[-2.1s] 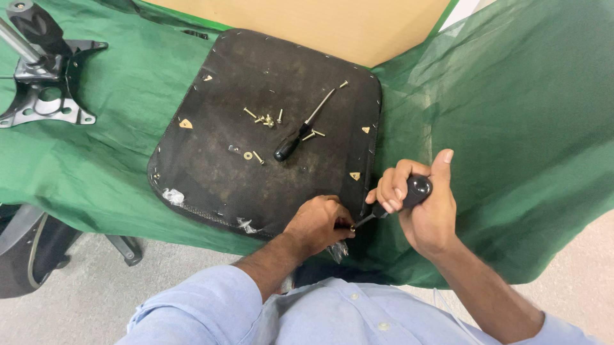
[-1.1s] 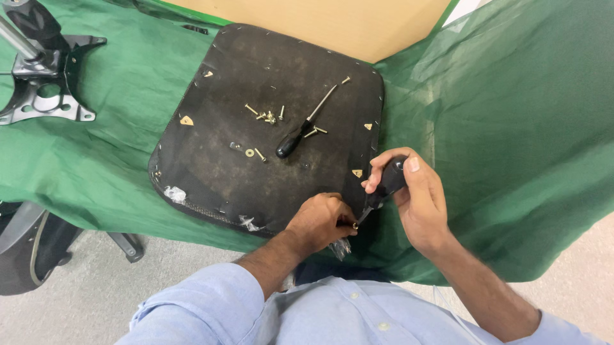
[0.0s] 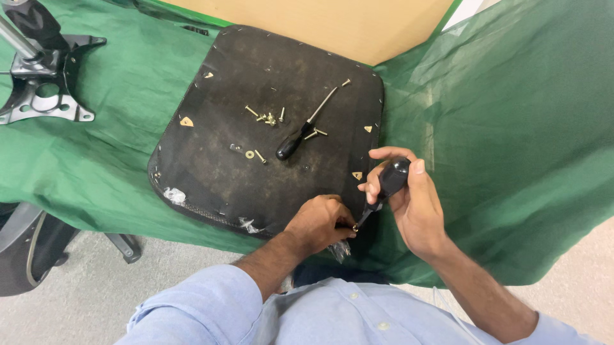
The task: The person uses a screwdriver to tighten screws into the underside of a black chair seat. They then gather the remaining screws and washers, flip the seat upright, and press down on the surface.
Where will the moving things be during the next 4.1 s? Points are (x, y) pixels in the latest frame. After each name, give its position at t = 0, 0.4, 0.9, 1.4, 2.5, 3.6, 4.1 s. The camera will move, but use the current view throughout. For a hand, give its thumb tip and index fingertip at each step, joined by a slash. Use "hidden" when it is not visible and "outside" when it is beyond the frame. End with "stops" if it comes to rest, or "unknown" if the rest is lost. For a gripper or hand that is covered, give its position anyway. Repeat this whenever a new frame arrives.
right hand: (422, 162)/(377, 161) (385, 176)/(378, 164) (373, 190)/(391, 166) (382, 189)/(399, 172) (416, 187)/(412, 170) (397, 196)/(422, 178) (390, 197)/(406, 175)

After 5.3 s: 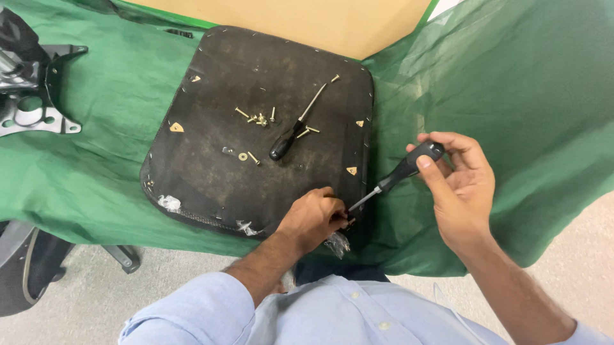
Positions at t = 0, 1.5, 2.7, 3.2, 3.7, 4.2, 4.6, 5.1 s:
black-handled Phillips screwdriver: (395, 178) (363, 176) (359, 163) (340, 141) stops
black-handled flathead screwdriver: (299, 123) (299, 123) (353, 120) (358, 115) (355, 117) (356, 105) (360, 63) (294, 104)
bunch of brass screws and washers: (258, 120) (258, 120) (275, 101) (275, 110) (296, 127) (287, 113) (275, 113) (276, 108)
brass screw: (343, 215) (292, 162) (302, 134) (302, 134) hidden hidden hidden hidden
brass screw: (335, 79) (335, 79) (335, 79) (335, 79) (335, 79) (335, 79) (335, 79) (288, 107)
left hand: (343, 223)/(341, 217) (290, 168)/(287, 155) (310, 161)/(300, 111) (302, 148)/(295, 100) (314, 150)/(320, 139) (302, 127)/(316, 113) (294, 138)/(290, 124) (292, 129)/(290, 95)
right hand: (422, 162)/(433, 138) (367, 198)/(370, 189) (347, 131)/(366, 117) (343, 145)/(349, 122) (340, 146)/(347, 129) (349, 127)/(350, 112) (348, 77)/(349, 63) (294, 115)/(294, 100)

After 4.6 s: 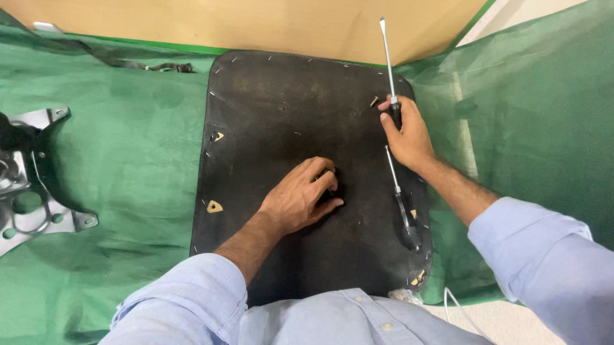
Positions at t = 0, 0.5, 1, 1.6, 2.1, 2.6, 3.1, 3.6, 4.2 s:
black-handled flathead screwdriver: (393, 94) (325, 155) (369, 158) (346, 168) (349, 180) stops
bunch of brass screws and washers: (317, 186) (317, 180) (323, 189) (312, 191) (281, 192) (291, 200) (308, 183) (270, 179) (230, 185)
brass screw: (374, 101) (325, 168) hidden hidden hidden hidden hidden hidden hidden
left hand: (338, 202)/(330, 186) (333, 191)/(325, 152) (335, 200)/(339, 177) (320, 198)/(320, 180) (291, 235)/(256, 166) unknown
right hand: (383, 114)/(384, 99) (332, 173)/(327, 155) (356, 171)/(356, 159) (331, 207)/(335, 166) (272, 201)/(271, 159) (278, 193)/(290, 194) (298, 154)/(305, 179) (288, 132)/(280, 162) (290, 224)/(272, 198)

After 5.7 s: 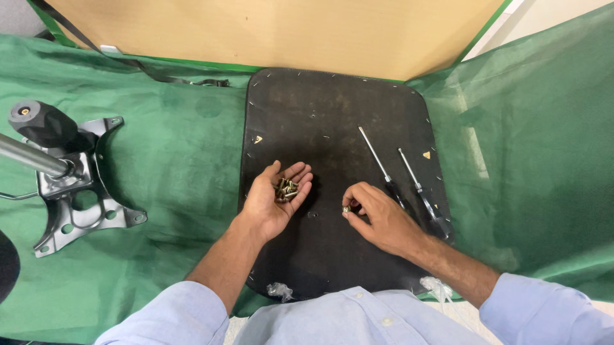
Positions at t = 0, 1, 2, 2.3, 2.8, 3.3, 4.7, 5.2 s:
bunch of brass screws and washers: (285, 190) (284, 189) (254, 182) (257, 183) (256, 183) (259, 184) (271, 185) (190, 173)
small brass washer: (345, 209) (343, 214) (293, 191) (303, 198) (302, 196) (302, 204) (300, 177) hidden
left hand: (276, 162)/(303, 164) (281, 163)/(302, 164) (243, 160)/(259, 157) (245, 161)/(263, 159) (246, 160)/(264, 158) (249, 159)/(267, 158) (258, 158)/(281, 163) (197, 144)/(205, 167)
right hand: (348, 215)/(349, 207) (351, 222)/(343, 215) (308, 201)/(292, 191) (306, 202)/(300, 192) (303, 199)/(305, 192) (310, 207)/(307, 200) (309, 183)/(300, 171) (378, 181)/(382, 148)

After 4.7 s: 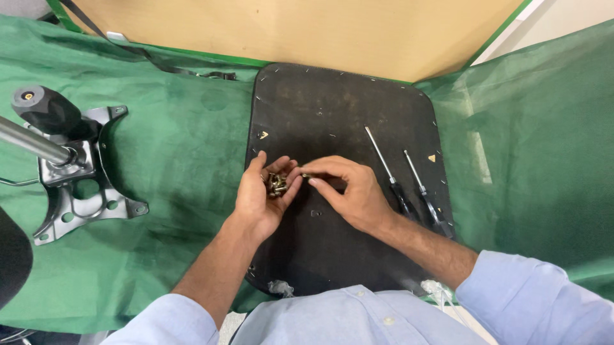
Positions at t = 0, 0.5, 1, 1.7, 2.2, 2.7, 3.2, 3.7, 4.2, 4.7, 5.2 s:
black chair seat: (345, 177) (345, 177) (345, 177) (345, 177) (347, 179) (364, 165) (444, 82) (395, 201) (368, 188) (358, 185) (363, 181)
black-handled Phillips screwdriver: (425, 195) (423, 197) (422, 199) (464, 196) (475, 233) stops
black-handled flathead screwdriver: (392, 179) (392, 180) (411, 184) (468, 191) (482, 205) (502, 226) stops
bunch of brass screws and washers: (276, 184) (194, 170) (214, 169) (209, 168) (258, 179) stops
left hand: (263, 156)/(285, 162) (201, 141)/(209, 164) (234, 166)/(222, 164) (230, 169)/(220, 145) (261, 154)/(242, 159) (234, 126)/(225, 135) (189, 44)/(220, 18) (277, 120)/(287, 132) (309, 168)/(259, 137) (308, 163)/(257, 125) (366, 202)/(356, 161)
right hand: (315, 183)/(305, 171) (382, 183)/(388, 149) (402, 187)/(411, 165) (460, 184)/(468, 169) (448, 171)/(452, 164) (501, 116)/(440, 140) outside/(558, 43) (509, 143)/(483, 150) (442, 152)/(443, 142) (430, 161)/(449, 139) (368, 213)/(365, 176)

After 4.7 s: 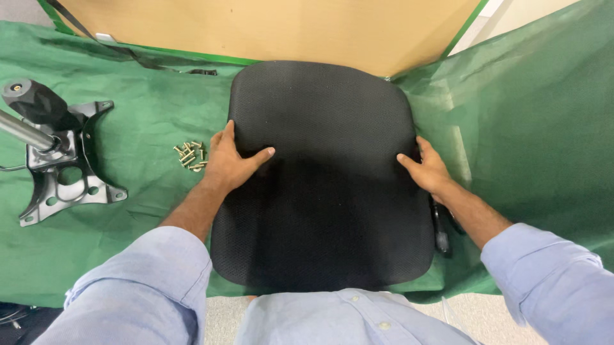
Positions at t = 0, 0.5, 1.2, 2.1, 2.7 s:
left hand: (272, 153)/(224, 117) (327, 190)/(318, 150) (330, 147)/(307, 101) (335, 150)/(315, 102) (334, 151)/(315, 103)
right hand: (396, 152)/(417, 132) (328, 200)/(326, 164) (352, 144)/(366, 108) (354, 142)/(361, 107) (351, 143)/(359, 107)

